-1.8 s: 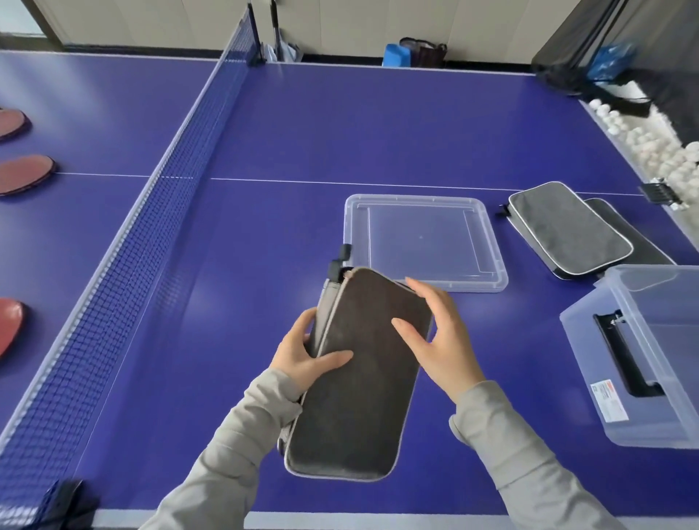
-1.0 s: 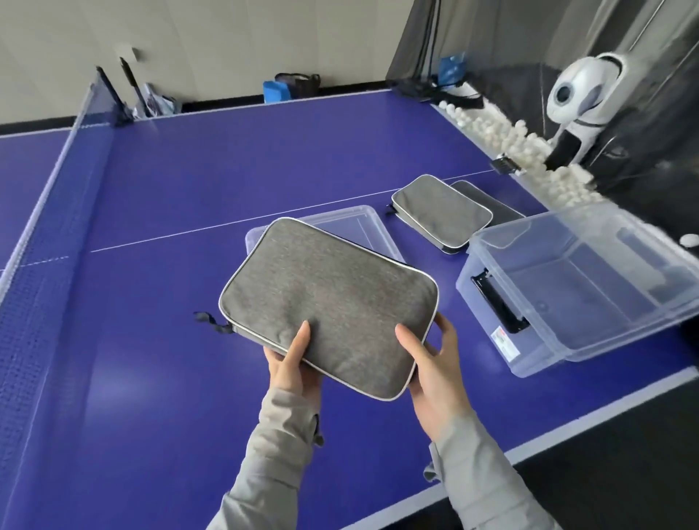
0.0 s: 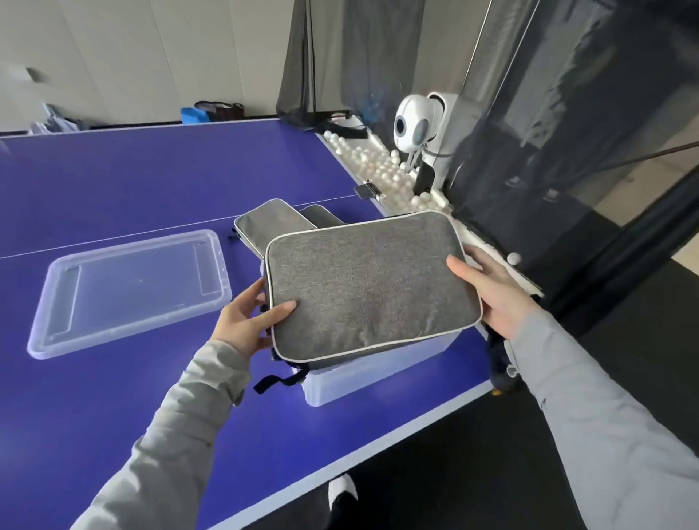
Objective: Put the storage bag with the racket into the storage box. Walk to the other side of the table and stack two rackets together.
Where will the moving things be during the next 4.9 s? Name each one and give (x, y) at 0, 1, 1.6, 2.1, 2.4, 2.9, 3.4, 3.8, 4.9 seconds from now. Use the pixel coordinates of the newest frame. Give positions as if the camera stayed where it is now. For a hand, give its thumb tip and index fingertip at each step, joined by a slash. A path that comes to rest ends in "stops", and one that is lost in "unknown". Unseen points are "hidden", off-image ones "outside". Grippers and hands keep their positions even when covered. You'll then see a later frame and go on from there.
gray zippered racket bag: (371, 286) (369, 314) (368, 318) (364, 318) (364, 318) (364, 318) hidden hidden hidden
left hand: (293, 307)/(280, 277) (340, 332)/(309, 326) (339, 341)/(304, 335) (346, 265)/(303, 251) (265, 291)/(207, 285) outside outside outside unknown
right hand: (447, 259)/(443, 244) (400, 316)/(404, 302) (397, 316)/(405, 304) (373, 254)/(379, 228) (302, 262)/(295, 230) outside outside outside unknown

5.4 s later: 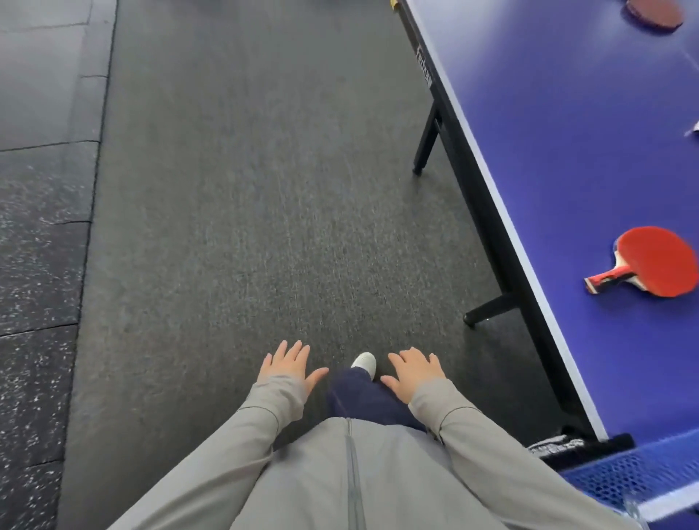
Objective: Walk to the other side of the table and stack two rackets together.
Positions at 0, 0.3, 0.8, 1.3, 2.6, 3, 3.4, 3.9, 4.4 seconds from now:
red racket with red and black handle: (651, 263) (651, 263) (651, 263) (651, 263) outside outside (676, 229) (631, 193) (619, 174)
red racket with gray and black handle: (696, 130) (696, 130) (696, 130) (696, 130) outside outside (640, 144) (622, 148) (624, 152)
left hand: (325, 364)/(305, 340) (367, 277)/(351, 257) (447, 188)/(448, 171) (507, 168)/(516, 154) outside outside (572, 165)/(580, 155) (559, 180)/(569, 181) (554, 180)/(567, 183)
right hand: (384, 374)/(392, 353) (422, 302)/(431, 292) (469, 221)/(487, 220) (586, 239)/(612, 260) (686, 223)/(692, 232) (675, 223)/(682, 233) (633, 214)/(645, 219) (598, 188)/(604, 197) (587, 163)/(594, 174)

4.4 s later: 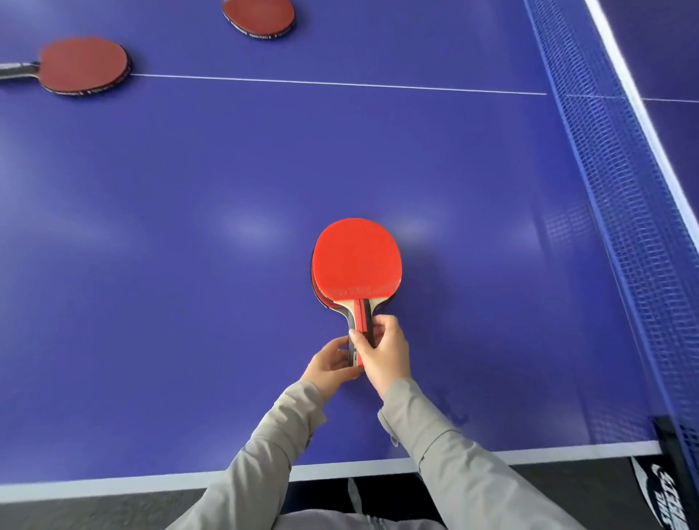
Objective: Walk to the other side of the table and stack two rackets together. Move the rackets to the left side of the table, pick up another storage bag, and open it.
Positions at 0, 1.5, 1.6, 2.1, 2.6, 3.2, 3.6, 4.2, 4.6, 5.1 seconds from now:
red racket with red and black handle: (357, 270) (385, 286) (408, 297) (593, 524) outside outside outside outside outside (676, 297)
red racket with gray and black handle: (349, 282) (388, 295) (420, 311) hidden hidden hidden hidden hidden outside outside
left hand: (358, 372)/(358, 344) (378, 366)/(361, 363) (396, 382)/(376, 376) outside outside outside outside outside outside outside
right hand: (351, 331)/(366, 324) (428, 429)/(449, 393) (437, 447)/(461, 412) outside outside outside outside outside outside outside

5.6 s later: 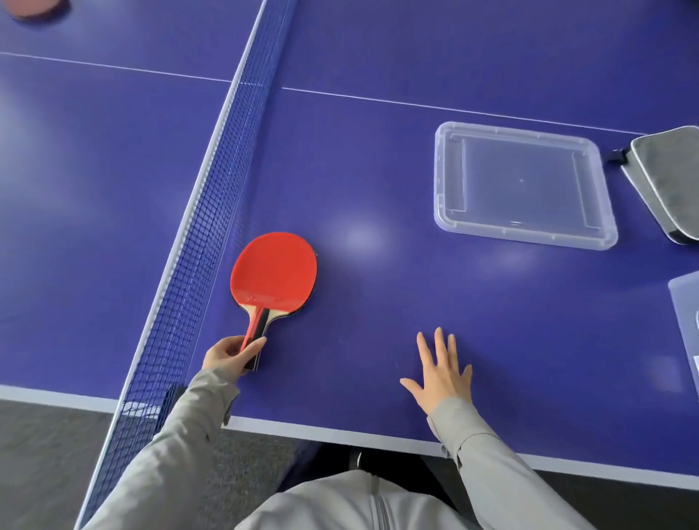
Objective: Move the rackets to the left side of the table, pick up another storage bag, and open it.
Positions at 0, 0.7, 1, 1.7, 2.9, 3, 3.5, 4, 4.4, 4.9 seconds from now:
gray zippered racket bag: (672, 182) (672, 182) (672, 182) (672, 182) (672, 182) (672, 182) (678, 183) outside outside (571, 472)
left hand: (263, 340)/(254, 341) (308, 351)/(282, 316) (390, 360)/(385, 308) (671, 439)/(651, 374) outside outside outside outside outside (582, 461)/(579, 466)
right hand: (402, 376)/(423, 333) (408, 378)/(429, 334) (447, 378)/(469, 340) outside outside outside outside outside outside outside/(685, 387)

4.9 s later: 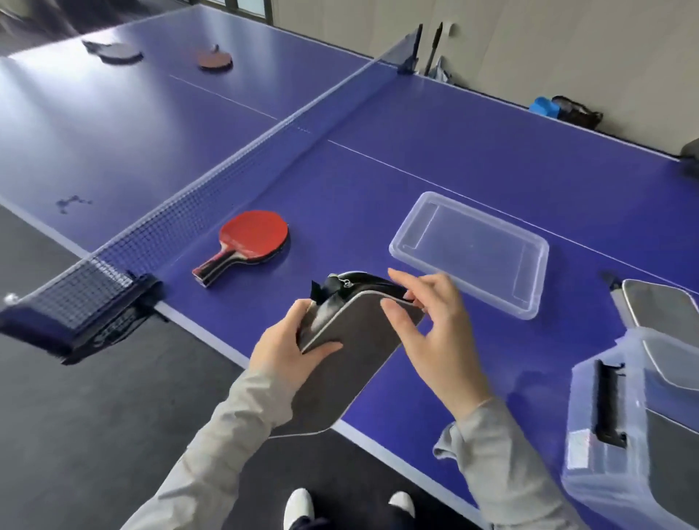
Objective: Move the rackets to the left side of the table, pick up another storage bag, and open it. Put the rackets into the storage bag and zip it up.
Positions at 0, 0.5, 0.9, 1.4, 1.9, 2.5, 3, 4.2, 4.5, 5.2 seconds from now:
gray zippered racket bag: (339, 358) (332, 335) (365, 327) (330, 284) (324, 230) (332, 224) (353, 263) (349, 307) (346, 329) (347, 330)
left hand: (345, 346)/(324, 317) (338, 329)/(334, 293) (363, 322)/(359, 282) (321, 245)/(319, 221) (302, 198)/(291, 198) (304, 206)/(289, 219) (331, 227)/(331, 236) (285, 276)/(291, 262) (272, 295)/(278, 284) (260, 278)/(249, 259)
right hand: (385, 299)/(387, 270) (350, 292)/(351, 283) (404, 266)/(411, 270) (427, 263)/(424, 260) (392, 276)/(386, 271) (321, 275)/(318, 280) (416, 258)/(387, 259) (416, 343)/(424, 321) (417, 383)/(430, 373) (408, 380)/(435, 370)

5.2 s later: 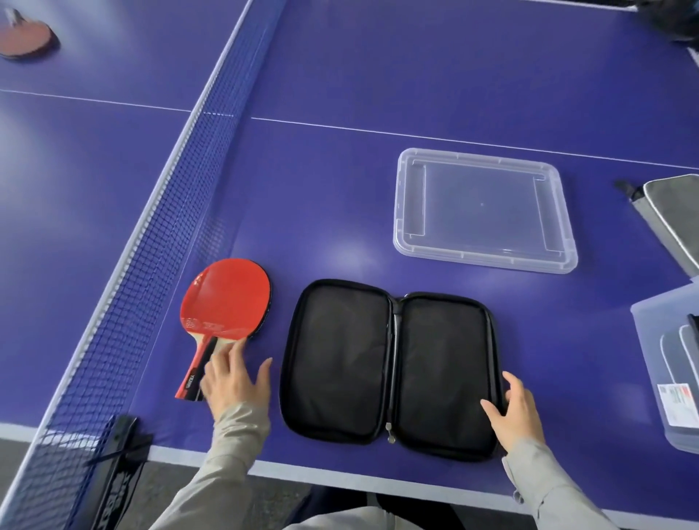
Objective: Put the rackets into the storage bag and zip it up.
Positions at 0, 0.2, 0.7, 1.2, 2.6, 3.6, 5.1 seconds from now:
gray zippered racket bag: (392, 367) (393, 367) (394, 368) (390, 368) (389, 366) (405, 370) (463, 380)
red racket with red and black handle: (223, 307) (223, 307) (224, 305) (242, 303) (441, 346) (446, 349) hidden
red racket with gray and black handle: (227, 315) (227, 315) (230, 313) (249, 311) (440, 353) (445, 357) hidden
left hand: (268, 362)/(241, 344) (222, 368)/(177, 356) (218, 360)/(201, 367) (240, 367)/(223, 377) (454, 410)/(429, 405) (328, 430)/(332, 389) (448, 364)/(417, 344)
right hand: (485, 401)/(506, 375) (487, 409)/(507, 381) (486, 415)/(505, 383) (485, 414)/(500, 372) (482, 413)/(495, 370) (489, 418)/(500, 380) (511, 379)/(506, 362)

